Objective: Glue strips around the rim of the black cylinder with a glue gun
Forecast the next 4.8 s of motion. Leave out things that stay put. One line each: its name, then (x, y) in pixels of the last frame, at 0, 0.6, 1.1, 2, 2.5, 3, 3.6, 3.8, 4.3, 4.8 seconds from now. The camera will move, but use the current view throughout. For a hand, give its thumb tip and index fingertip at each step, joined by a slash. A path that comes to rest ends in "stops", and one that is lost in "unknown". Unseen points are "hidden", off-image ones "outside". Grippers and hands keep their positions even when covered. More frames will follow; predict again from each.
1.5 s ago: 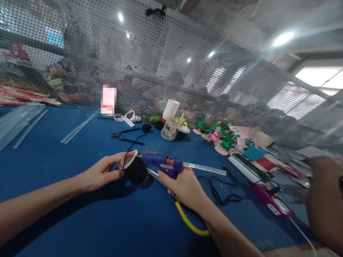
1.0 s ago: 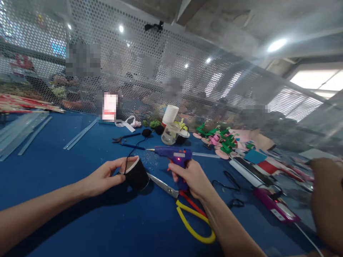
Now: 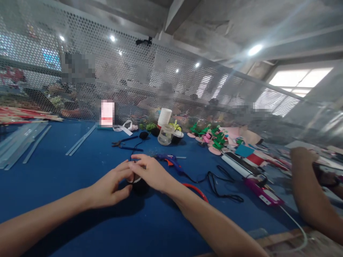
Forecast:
black cylinder with white rim: (140, 185) (138, 177) (138, 177) (138, 180) (137, 180) (135, 183) (134, 187) (133, 184) (137, 188) (135, 186)
black yarn strand: (132, 156) (145, 159) (144, 159) (141, 160) (143, 159) (144, 163) (142, 164) (145, 158) (138, 151) (128, 158)
left hand: (129, 186)/(128, 188) (132, 177)/(128, 178) (133, 181)/(127, 180) (139, 183)/(137, 181) (134, 182)/(136, 184) (135, 181)/(137, 179) (136, 178)/(133, 186) (135, 177)/(131, 184) (137, 177)/(130, 186) (135, 174)/(129, 181)
right hand: (130, 163)/(131, 176) (148, 162)/(150, 168) (146, 160)/(146, 163) (143, 162)/(141, 163) (146, 164)/(146, 167) (143, 167)/(145, 172) (140, 174)/(142, 179) (146, 165)/(149, 169) (136, 136)/(137, 136) (157, 147)/(156, 150)

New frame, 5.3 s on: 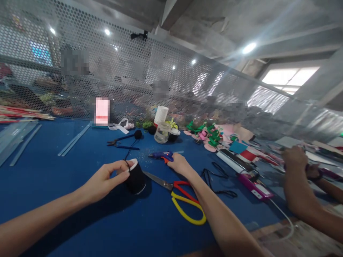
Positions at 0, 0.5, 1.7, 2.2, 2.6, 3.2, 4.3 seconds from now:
blue hot glue gun: (165, 156) (163, 160) (159, 172) (159, 171) (161, 169) (162, 164) (163, 159)
left hand: (131, 172)/(125, 180) (131, 168)/(126, 176) (130, 169)/(134, 167) (131, 168)/(127, 175) (131, 170)/(122, 176) stops
right hand: (169, 163)/(168, 160) (157, 171)/(156, 175) (155, 179)/(155, 183) (155, 178)/(156, 182) (155, 176)/(159, 183) (157, 174)/(161, 182) (158, 169)/(164, 181)

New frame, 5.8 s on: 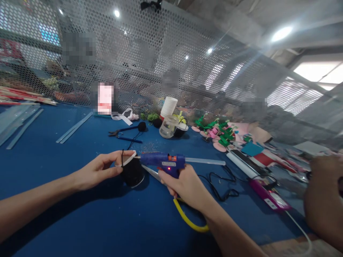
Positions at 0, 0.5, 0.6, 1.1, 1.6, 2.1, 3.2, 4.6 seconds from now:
black cylinder with white rim: (133, 170) (133, 170) (133, 170) (132, 172) (131, 177) (131, 179) (133, 182) (129, 184)
blue hot glue gun: (166, 162) (164, 156) (164, 156) (170, 147) hidden hidden (167, 155) (167, 155)
black yarn strand: (124, 151) (123, 151) (123, 151) (124, 152) (126, 156) (135, 153) (149, 152) (144, 157)
left hand: (123, 168)/(116, 174) (124, 166)/(117, 173) (125, 167)/(117, 173) (125, 169)/(116, 175) (125, 180)/(118, 185) (126, 175)/(120, 182) (130, 172)/(124, 180) (128, 179)/(127, 179)
right hand: (158, 172)/(166, 185) (158, 166)/(165, 178) (158, 165)/(163, 177) (165, 150)/(168, 158) (148, 151)/(148, 158) (134, 155)/(136, 163) (150, 158)/(148, 162) (138, 162)/(142, 166)

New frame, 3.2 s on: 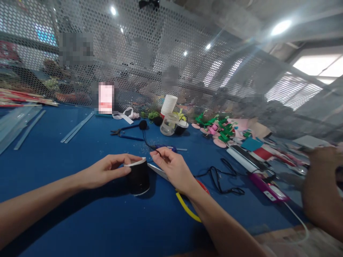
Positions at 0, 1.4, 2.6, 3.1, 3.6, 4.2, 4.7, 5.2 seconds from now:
black cylinder with white rim: (138, 176) (134, 179) (137, 182) (140, 166) stops
blue hot glue gun: (168, 149) (168, 149) (168, 149) (167, 150) (169, 139) (169, 154) (165, 166) (162, 170)
black yarn strand: (152, 148) (147, 153) (140, 156) (133, 148) (134, 146) (132, 148) stops
left hand: (134, 167)/(129, 175) (133, 174)/(132, 174) (136, 170)/(130, 177) (133, 163)/(130, 168) (131, 163)/(126, 168) stops
right hand: (153, 154)/(151, 158) (142, 158)/(145, 162) (138, 164)/(141, 168) (171, 158)/(171, 159) (170, 152)/(170, 149) (161, 165)/(159, 169) (159, 170)/(156, 173) (156, 173)/(158, 176)

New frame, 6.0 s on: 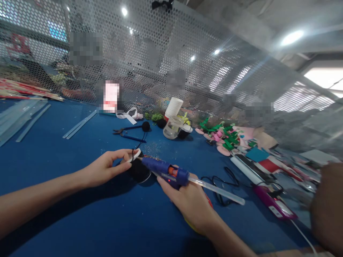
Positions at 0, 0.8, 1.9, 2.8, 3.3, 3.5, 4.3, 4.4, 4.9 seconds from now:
blue hot glue gun: (168, 172) (170, 167) (171, 165) (172, 163) (172, 162) (172, 162) (173, 163) (172, 162) (172, 171)
right hand: (160, 176)/(160, 181) (164, 172)/(163, 180) (163, 171)/(172, 184) (163, 171)/(173, 182) (164, 169)/(174, 179) (164, 168)/(174, 178) (165, 169)/(174, 180) (165, 169)/(173, 180) (163, 178)/(172, 189)

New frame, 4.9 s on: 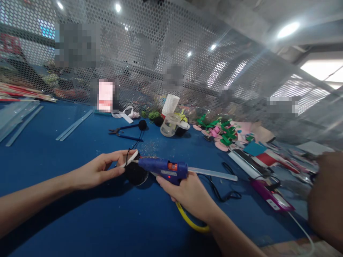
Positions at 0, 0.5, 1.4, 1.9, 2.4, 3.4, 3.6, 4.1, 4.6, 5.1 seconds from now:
black cylinder with white rim: (137, 169) (136, 169) (136, 168) (136, 168) (134, 169) (134, 178) (134, 175) (134, 172) (135, 173) (133, 177)
blue hot glue gun: (167, 170) (166, 170) (167, 156) (166, 155) (171, 146) (170, 152) stops
black yarn strand: (129, 149) (129, 149) (129, 149) (129, 149) (127, 149) (130, 150) (136, 150) (143, 149) (142, 149) (139, 149)
left hand: (128, 168)/(119, 173) (127, 167)/(119, 174) (128, 167)/(119, 173) (127, 167)/(118, 172) (126, 167)/(118, 172) (126, 175)/(119, 182) (126, 173)/(120, 179) (126, 170)/(120, 177) (126, 172)/(120, 178) (130, 177)/(114, 179)
right hand: (158, 177)/(168, 189) (158, 178)/(168, 189) (160, 165)/(168, 175) (159, 164)/(170, 176) (163, 155)/(167, 158) (124, 156)/(127, 168) (133, 154)/(136, 162) (144, 152)/(148, 156) (142, 152)/(145, 155) (139, 155)/(142, 157)

